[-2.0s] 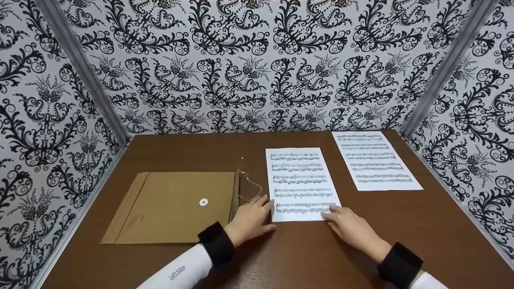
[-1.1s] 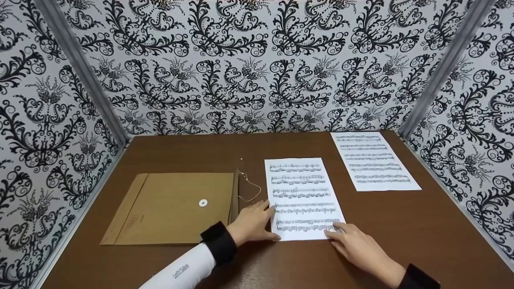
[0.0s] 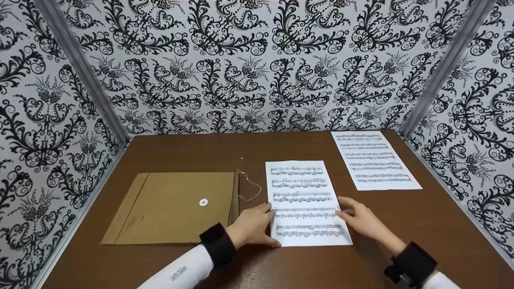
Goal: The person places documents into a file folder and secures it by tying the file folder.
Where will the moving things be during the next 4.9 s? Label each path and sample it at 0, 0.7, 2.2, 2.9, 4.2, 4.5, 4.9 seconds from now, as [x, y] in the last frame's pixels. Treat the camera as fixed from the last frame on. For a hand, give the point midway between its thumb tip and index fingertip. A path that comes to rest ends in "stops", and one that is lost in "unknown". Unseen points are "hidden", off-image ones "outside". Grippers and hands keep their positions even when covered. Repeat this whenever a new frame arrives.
left hand: [278, 231] [277, 237] [277, 237] [278, 237] [276, 223] [275, 216] [272, 209]
right hand: [338, 208] [340, 197] [327, 201] [327, 199] [330, 195] [328, 195] [324, 193]

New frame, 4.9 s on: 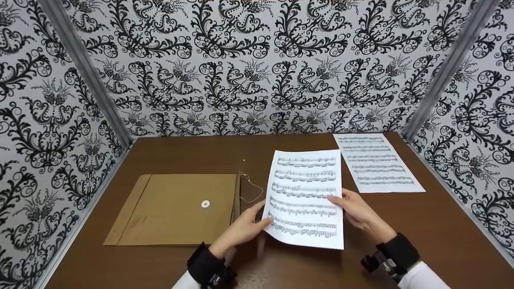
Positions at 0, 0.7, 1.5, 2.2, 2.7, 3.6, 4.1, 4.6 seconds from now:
white sheet of music: [304, 197] [292, 193] [280, 201] [274, 210] [273, 208] [282, 187] [278, 186] [271, 192]
left hand: [274, 211] [258, 201] [237, 201] [232, 205] [230, 204] [243, 195] [240, 192] [233, 191]
right hand: [326, 195] [320, 194] [329, 184] [319, 194] [321, 195] [332, 186] [326, 187] [317, 198]

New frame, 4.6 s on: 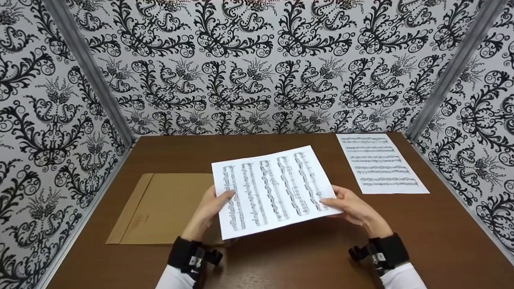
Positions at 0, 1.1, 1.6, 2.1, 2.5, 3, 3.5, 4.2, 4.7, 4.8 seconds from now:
white sheet of music: [273, 193] [283, 210] [284, 209] [284, 206] [285, 202] [285, 199] [282, 197] [286, 199] stops
left hand: [235, 191] [245, 201] [245, 201] [244, 199] [236, 197] [230, 197] [233, 198] [237, 203] [239, 208] [239, 209]
right hand: [320, 199] [322, 197] [318, 197] [317, 198] [318, 198] [317, 194] [315, 189] stops

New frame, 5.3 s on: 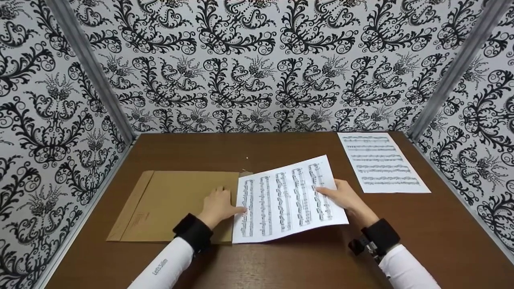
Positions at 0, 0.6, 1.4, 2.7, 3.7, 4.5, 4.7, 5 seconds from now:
white sheet of music: [288, 201] [284, 197] [282, 194] [275, 204] [267, 204] [255, 201] [251, 201] [247, 200]
right hand: [317, 189] [316, 188] [315, 188] [309, 199] [302, 197] [291, 194] [287, 193] [282, 193]

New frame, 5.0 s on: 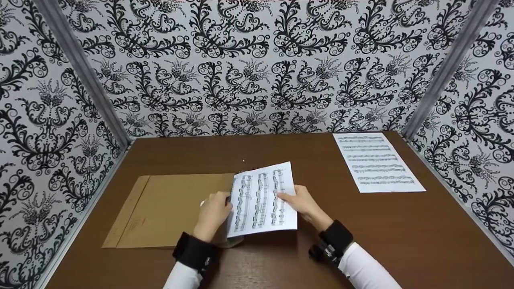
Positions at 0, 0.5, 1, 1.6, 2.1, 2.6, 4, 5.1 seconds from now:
right hand: [279, 195] [271, 195] [263, 196] [258, 196] [252, 195] [250, 196] [260, 200] [247, 201]

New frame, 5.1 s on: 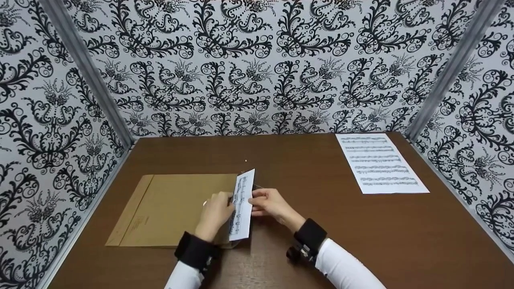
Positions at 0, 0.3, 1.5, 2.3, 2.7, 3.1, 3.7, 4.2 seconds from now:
right hand: [249, 201] [248, 201] [241, 207] [236, 207] [234, 208] [231, 207] stops

